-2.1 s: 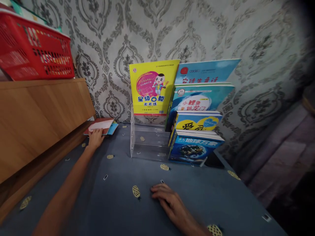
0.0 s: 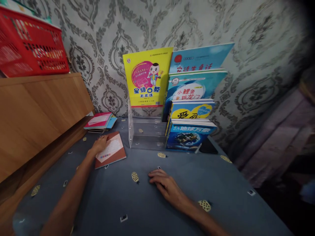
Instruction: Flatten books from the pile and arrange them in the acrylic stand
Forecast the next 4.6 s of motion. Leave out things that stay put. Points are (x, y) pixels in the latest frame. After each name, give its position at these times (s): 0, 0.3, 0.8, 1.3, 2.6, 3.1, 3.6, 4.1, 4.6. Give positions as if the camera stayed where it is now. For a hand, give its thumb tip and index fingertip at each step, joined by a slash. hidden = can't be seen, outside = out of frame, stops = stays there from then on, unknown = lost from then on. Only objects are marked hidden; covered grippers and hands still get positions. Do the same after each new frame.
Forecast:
brown-bordered picture puzzle book: (110, 149) (110, 150) (119, 168) (155, 186) (168, 182) (167, 183) (162, 183) stops
left hand: (110, 140)/(109, 136) (110, 140)/(108, 136) (112, 154)/(108, 151) (132, 172)/(127, 168) (155, 172)/(159, 166) (148, 165)/(154, 164) (144, 161)/(150, 161) (141, 151)/(147, 152) (140, 150)/(146, 151)
right hand: (155, 181)/(149, 184) (155, 181)/(148, 184) (158, 177)/(150, 177) (158, 181)/(151, 175) (156, 183)/(156, 167) (168, 172)/(166, 163) (136, 217)/(131, 203) (135, 189)/(132, 179) (136, 171)/(137, 160)

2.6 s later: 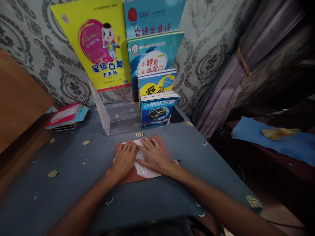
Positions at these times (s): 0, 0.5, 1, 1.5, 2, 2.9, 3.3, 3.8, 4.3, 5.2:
left hand: (134, 152)/(138, 145) (127, 147)/(133, 144) (123, 145)/(128, 143) (117, 136)/(125, 136) (115, 136)/(123, 135) (121, 139)/(126, 140) (138, 154)/(141, 151) (174, 174)/(175, 164) (165, 151)/(165, 142) (133, 159)/(134, 147)
right hand: (137, 160)/(135, 146) (146, 147)/(144, 141) (120, 196)/(115, 185) (117, 173)/(114, 165) (117, 156)/(116, 146) (151, 144)/(149, 140) (159, 139)/(153, 138) (161, 136)/(154, 131) (163, 134)/(156, 130) (156, 145)/(153, 137)

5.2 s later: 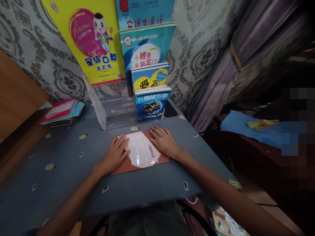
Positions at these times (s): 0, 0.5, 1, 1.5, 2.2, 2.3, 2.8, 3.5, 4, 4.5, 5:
brown-bordered picture puzzle book: (139, 150) (137, 151) (137, 151) (136, 148) (135, 146) (135, 145) (120, 136) (131, 151) stops
left hand: (129, 151)/(129, 140) (129, 151)/(129, 140) (129, 151)/(130, 141) (130, 166)/(137, 155) (125, 157)/(128, 162) (122, 155)/(124, 161) (104, 140)/(110, 136) (111, 143)/(108, 150) (111, 136)/(117, 132) (114, 137)/(119, 133) (114, 138)/(119, 133)
right hand: (150, 138)/(148, 131) (153, 168)/(148, 146) (153, 163)/(150, 155) (152, 160)/(152, 157) (154, 145)/(154, 141) (154, 142)/(154, 139) (137, 138)/(137, 141) (139, 144)/(144, 148) (140, 145)/(150, 149) (124, 147)/(119, 142) (119, 147)/(118, 136)

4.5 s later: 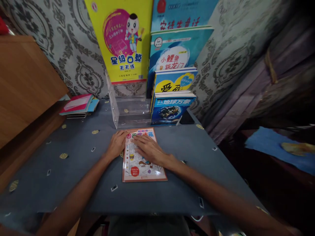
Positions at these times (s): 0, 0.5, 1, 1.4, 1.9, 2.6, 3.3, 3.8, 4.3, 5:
left hand: (125, 136)/(131, 133) (126, 137)/(131, 133) (125, 138)/(131, 134) (132, 137)/(138, 133) (149, 137)/(152, 131) (152, 145)/(159, 144) (154, 166)/(163, 164) (157, 178)/(166, 173) (149, 160)/(156, 159) (148, 160)/(157, 158)
right hand: (135, 149)/(130, 142) (130, 147)/(129, 136) (148, 135)/(144, 131) (154, 127)/(149, 125) (154, 127)/(149, 125) (153, 128)/(148, 128) (153, 130)/(148, 130) (152, 135)/(147, 133) (134, 170)/(128, 169) (154, 200)/(144, 194)

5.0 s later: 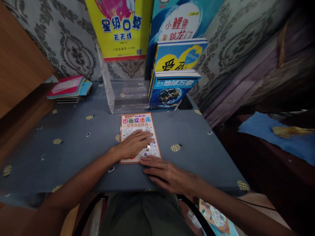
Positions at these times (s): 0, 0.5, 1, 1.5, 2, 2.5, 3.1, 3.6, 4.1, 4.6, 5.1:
brown-bordered picture puzzle book: (139, 137) (138, 138) (140, 140) (135, 141) (124, 144) (124, 144) (123, 143) (123, 143) (124, 144) (123, 143) (126, 137)
left hand: (145, 144)/(154, 142) (144, 142)/(152, 137) (132, 126)/(134, 121) (131, 125)/(134, 120) (149, 135)/(144, 128) (148, 133)/(146, 131) (147, 132)/(146, 130) (148, 133)/(146, 130) (132, 160)/(142, 139) (132, 171)/(141, 145) (142, 160)/(144, 140)
right hand: (150, 179)/(141, 174) (152, 155)/(145, 152) (147, 122)/(144, 116) (152, 118)/(149, 115) (154, 116)/(151, 121) (155, 115)/(152, 121) (154, 115)/(151, 121) (149, 122)/(149, 127) (147, 125)/(144, 124) (144, 119)/(144, 120) (142, 115)/(141, 115)

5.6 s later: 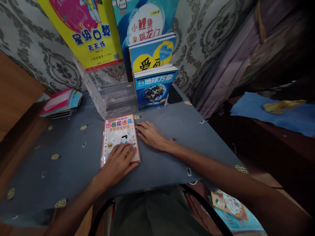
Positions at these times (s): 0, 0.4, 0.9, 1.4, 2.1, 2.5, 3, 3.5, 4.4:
brown-bordered picture puzzle book: (120, 140) (120, 140) (120, 141) (119, 141) (120, 143) (120, 140) (121, 128) stops
left hand: (137, 162)/(137, 150) (134, 159)/(137, 153) (132, 158)/(138, 152) (125, 155)/(132, 148) (106, 133)/(104, 129) (105, 132)/(105, 128) (100, 125)/(102, 119) (105, 129)/(110, 122) (112, 141)/(119, 130)
right hand: (138, 133)/(133, 129) (136, 140)/(134, 142) (134, 146)/(133, 144) (134, 165)/(128, 140) (138, 167)/(129, 143) (137, 155)/(131, 136) (135, 136)/(134, 130) (138, 135)/(135, 143) (140, 138)/(134, 141)

